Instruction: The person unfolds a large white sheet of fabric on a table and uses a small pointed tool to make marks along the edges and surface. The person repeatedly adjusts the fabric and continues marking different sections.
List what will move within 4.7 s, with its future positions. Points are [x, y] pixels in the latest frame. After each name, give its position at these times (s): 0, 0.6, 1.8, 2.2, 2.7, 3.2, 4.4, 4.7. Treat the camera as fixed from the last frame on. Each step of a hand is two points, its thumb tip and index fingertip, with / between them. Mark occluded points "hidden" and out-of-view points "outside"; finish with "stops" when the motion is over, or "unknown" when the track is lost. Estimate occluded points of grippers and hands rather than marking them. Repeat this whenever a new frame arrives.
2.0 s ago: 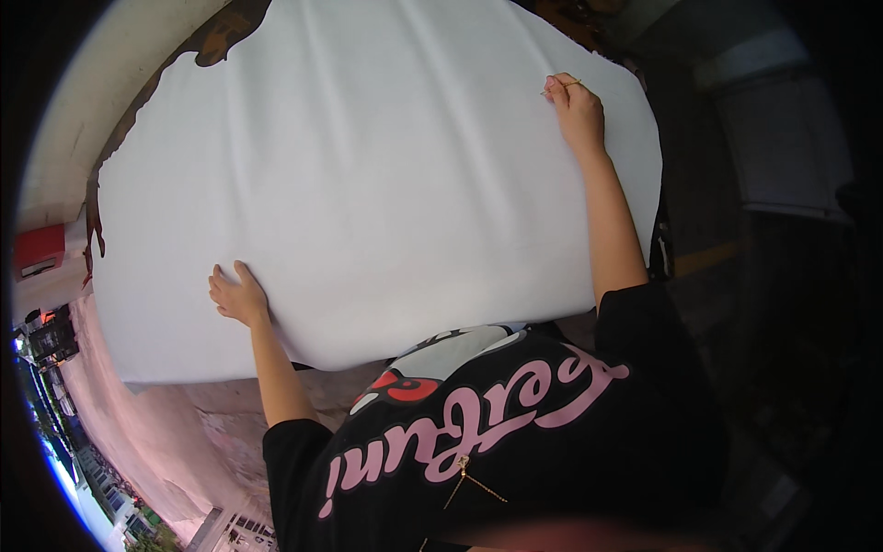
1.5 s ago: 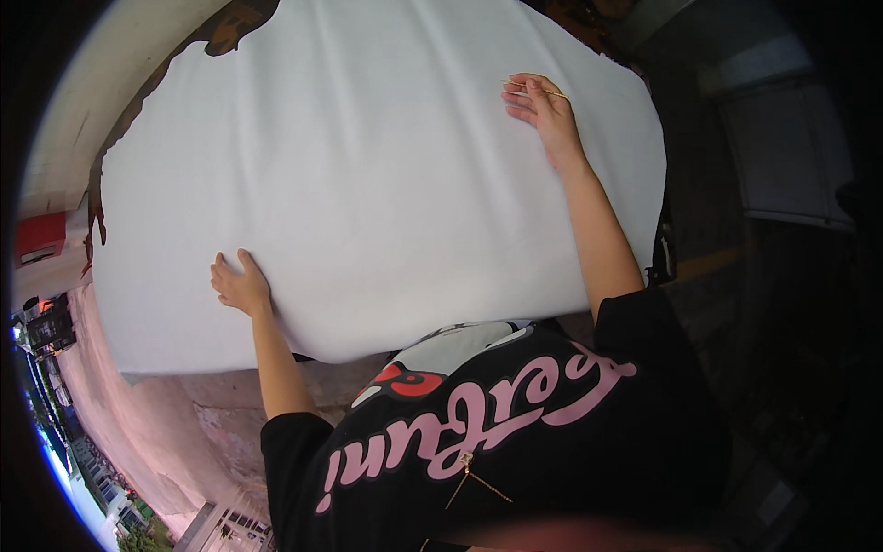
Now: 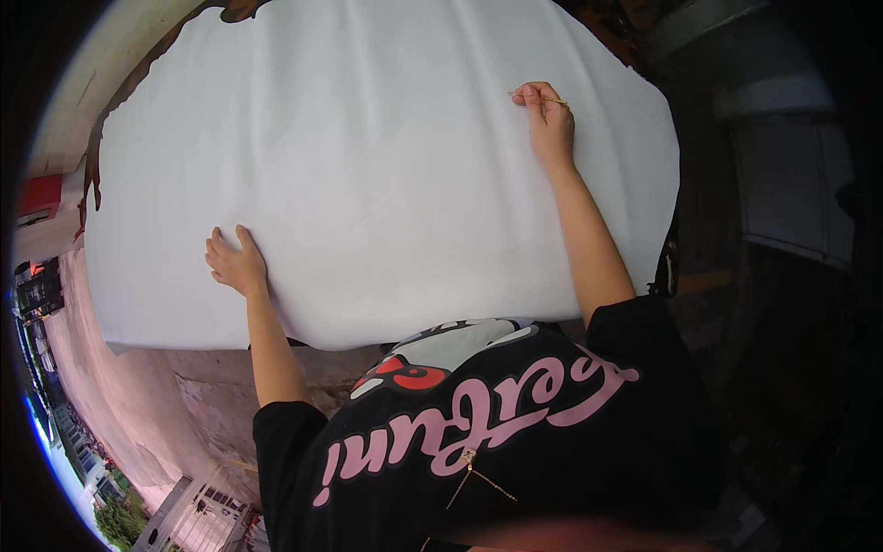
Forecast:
thin gold marking pen: [535, 97] [571, 92] [680, 180] [696, 210] [686, 200] [681, 199] [646, 183] [622, 187]
right hand: [530, 86]/[523, 96] [555, 83]/[554, 90] [680, 165]/[674, 163] [699, 209]/[695, 203] [691, 201]/[689, 198] [684, 198]/[683, 194] [637, 177]/[639, 178] [621, 186]/[622, 186]

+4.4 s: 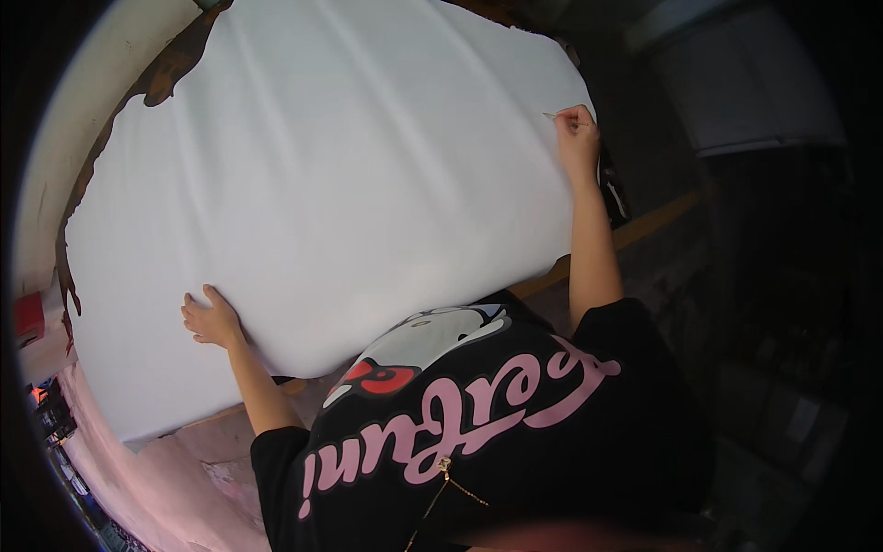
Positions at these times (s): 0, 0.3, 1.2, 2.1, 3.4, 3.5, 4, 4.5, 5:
large white leather sheet: [317, 186] [317, 186] [317, 186] [317, 186] [301, 189] [306, 186] [330, 156] [290, 155] [290, 155]
thin gold marking pen: [566, 119] [542, 129] [563, 167] [501, 104] [443, 12] [418, 5] [338, 11] [254, 33] [291, 279]
left hand: [206, 287]/[187, 297] [206, 280]/[187, 290] [208, 332]/[197, 347] [371, 342]/[370, 312] [422, 296]/[410, 276] [424, 295]/[414, 281] [438, 232]/[430, 231] [447, 210]/[455, 228] [449, 204]/[463, 216]
right hand: [555, 115]/[557, 117] [540, 128]/[542, 129] [553, 161]/[550, 161] [490, 103]/[488, 102] [439, 5]/[422, 17] outside/[399, 5] [334, 1]/outside [250, 38]/[243, 59] [292, 291]/[300, 288]

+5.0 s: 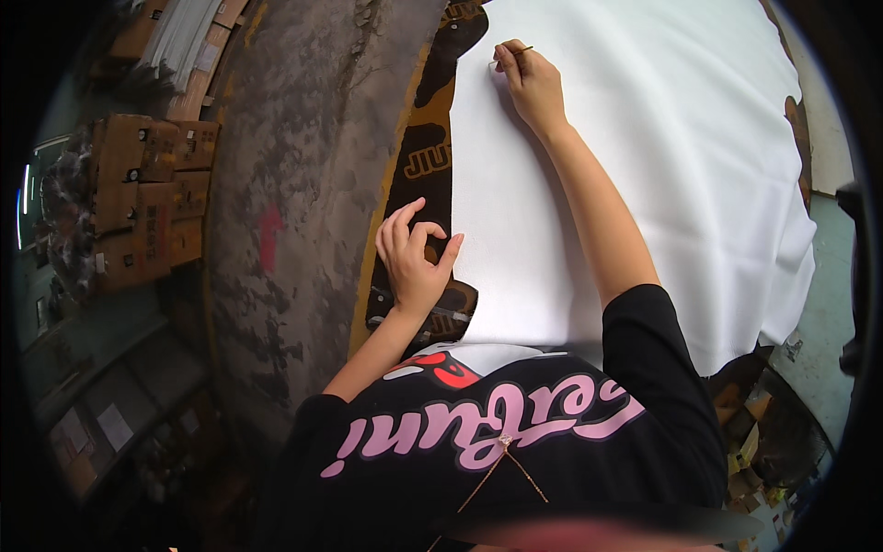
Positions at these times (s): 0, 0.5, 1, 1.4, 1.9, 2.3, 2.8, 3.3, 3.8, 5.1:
large white leather sheet: [635, 152] [635, 152] [635, 152] [635, 152] [609, 166] [590, 167] [592, 177] hidden hidden hidden
thin gold marking pen: [513, 55] [556, 66] [581, 226] [603, 284] [620, 301] [633, 315] [608, 289] [587, 298] [557, 298] [503, 310]
left hand: [460, 237]/[439, 239] [458, 232]/[439, 234] [441, 221]/[440, 200] [430, 228]/[424, 198] [469, 245]/[468, 244] [366, 253]/[413, 254] [419, 290]/[474, 299] unknown
right hand: [501, 47]/[499, 57] [554, 63]/[536, 63] [573, 223]/[563, 203] [596, 278]/[592, 254] [654, 307]/[671, 287] [626, 310]/[616, 289] [608, 279]/[592, 277] [588, 296]/[582, 283] [562, 297]/[545, 286] [507, 306]/[491, 301]

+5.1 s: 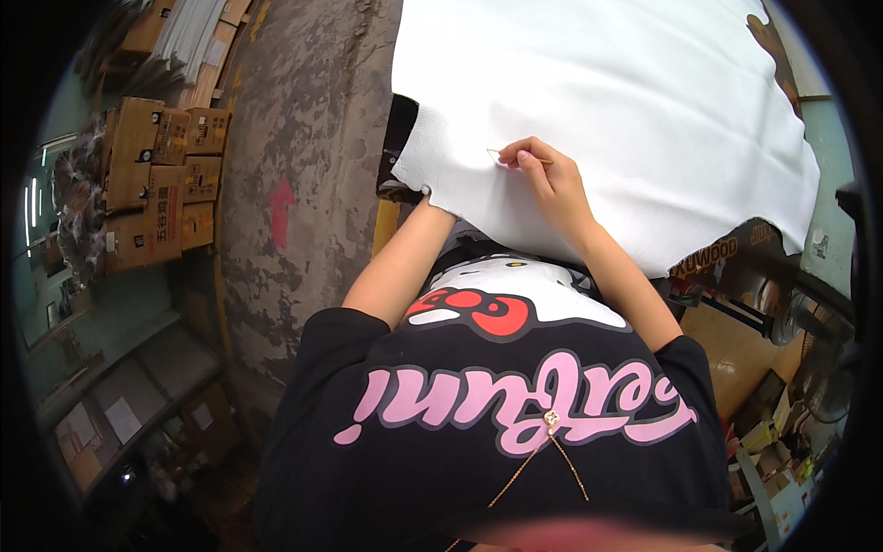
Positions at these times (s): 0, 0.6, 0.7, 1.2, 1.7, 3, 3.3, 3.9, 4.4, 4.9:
large white leather sheet: hidden [599, 97] [597, 94] [595, 98] [595, 103] [590, 111] [592, 112] [590, 115] [601, 127] [598, 139]
thin gold marking pen: [520, 156] [511, 107] [505, 119] [545, 105] [477, 135] [501, 177] [527, 161] [502, 198] [671, 180] [646, 200]
right hand: [524, 147]/[507, 152] [509, 109]/[500, 108] [505, 118]/[498, 116] [552, 107]/[533, 94] [479, 138]/[464, 125] [499, 179]/[494, 176] [523, 162]/[516, 159] [499, 200]/[496, 196] [673, 178]/[663, 167] [649, 198]/[636, 188]

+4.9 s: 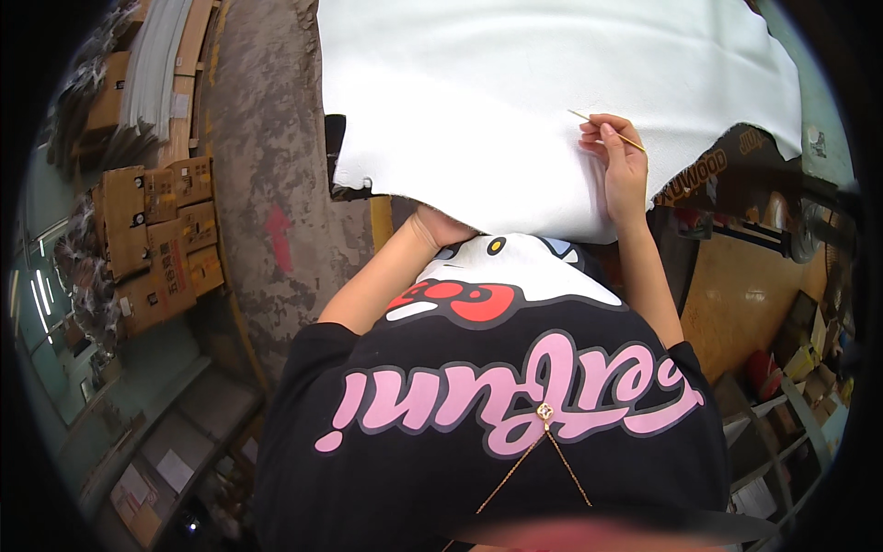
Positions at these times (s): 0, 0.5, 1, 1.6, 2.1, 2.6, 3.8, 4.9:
large white leather sheet: [541, 83] [544, 73] [570, 61] [553, 61] [531, 7] stops
thin gold marking pen: [606, 130] [609, 122] [692, 83] [662, 117] [622, 76] [597, 94] [619, 52] [646, 71]
left hand: [439, 161]/[490, 160] [433, 170]/[489, 166] [438, 165]/[450, 161] [406, 213]/[401, 219] [407, 152]/[397, 129] [409, 165]/[400, 137] stops
right hand: [608, 127]/[592, 120] [603, 121]/[585, 107] [687, 78]/[678, 64] [657, 115]/[653, 96] [624, 74]/[609, 66] [594, 85]/[583, 86] [618, 51]/[603, 44] [645, 66]/[629, 63]

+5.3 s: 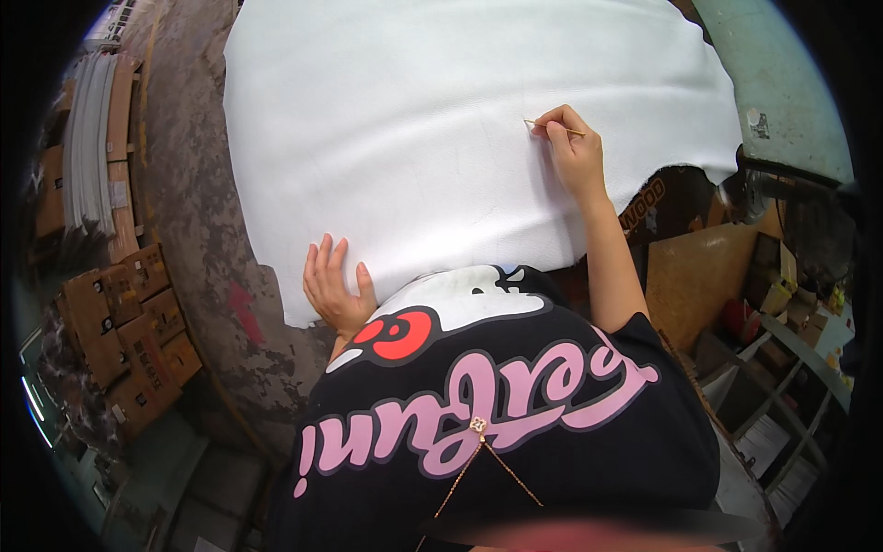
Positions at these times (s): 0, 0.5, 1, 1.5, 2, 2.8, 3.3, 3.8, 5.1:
thin gold marking pen: [553, 127] [553, 135] [484, 63] [513, 61] [528, 54] [473, 34] [477, 50] [362, 5] [436, 18]
right hand: [552, 124]/[542, 128] [549, 130]/[540, 131] [479, 62]/[468, 66] [503, 57]/[491, 61] [516, 55]/[514, 58] [471, 34]/[460, 38] [474, 45]/[459, 43] [359, 3]/[350, 10] [443, 12]/[425, 15]

